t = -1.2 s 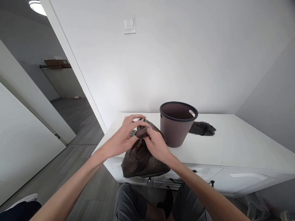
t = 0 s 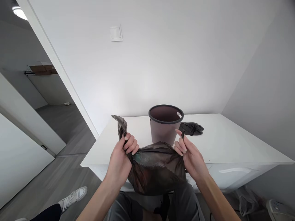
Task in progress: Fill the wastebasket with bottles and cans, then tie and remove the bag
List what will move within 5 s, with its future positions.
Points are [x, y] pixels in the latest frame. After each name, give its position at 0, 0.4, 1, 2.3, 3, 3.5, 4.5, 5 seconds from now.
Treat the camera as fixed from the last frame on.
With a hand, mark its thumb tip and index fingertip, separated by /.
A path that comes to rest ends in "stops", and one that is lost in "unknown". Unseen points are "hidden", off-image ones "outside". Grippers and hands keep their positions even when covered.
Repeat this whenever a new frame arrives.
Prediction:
filled black trash bag: [156, 168] [169, 176] [178, 205] [155, 194] [152, 183] [135, 156] [128, 142] [128, 149]
left hand: [130, 134]/[127, 142] [156, 160]/[150, 152] [174, 171]/[167, 175] [158, 166]/[161, 167] [145, 151]/[143, 151] [130, 126]/[137, 145] [124, 124]/[127, 127] [128, 125]/[133, 126]
right hand: [185, 136]/[179, 135] [187, 145]/[179, 156] [172, 176]/[164, 143] unknown

